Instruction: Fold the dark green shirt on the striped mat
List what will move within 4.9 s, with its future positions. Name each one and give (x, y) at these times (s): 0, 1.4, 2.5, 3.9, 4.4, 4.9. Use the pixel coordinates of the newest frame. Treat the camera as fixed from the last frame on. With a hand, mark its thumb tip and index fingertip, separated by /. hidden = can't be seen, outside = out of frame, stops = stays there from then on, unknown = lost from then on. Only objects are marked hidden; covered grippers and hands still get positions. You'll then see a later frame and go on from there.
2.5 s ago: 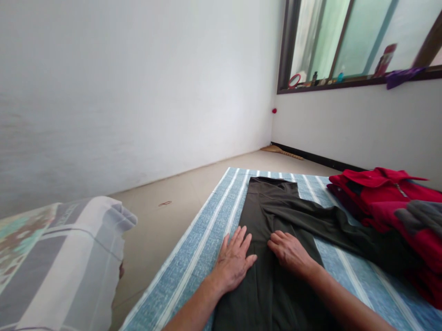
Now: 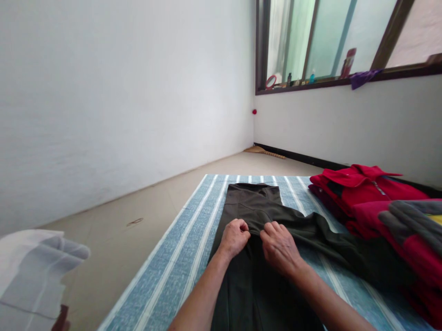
left hand: (244, 233)/(248, 234) (244, 230)/(250, 226) (241, 234)/(250, 228) (256, 250)/(261, 249) (259, 245)/(264, 247) (264, 242)/(266, 244)
right hand: (266, 240)/(263, 243) (338, 242)/(333, 243) (357, 227)/(351, 229) (302, 213)/(297, 211) (353, 265)/(353, 261) (408, 301)/(415, 294)

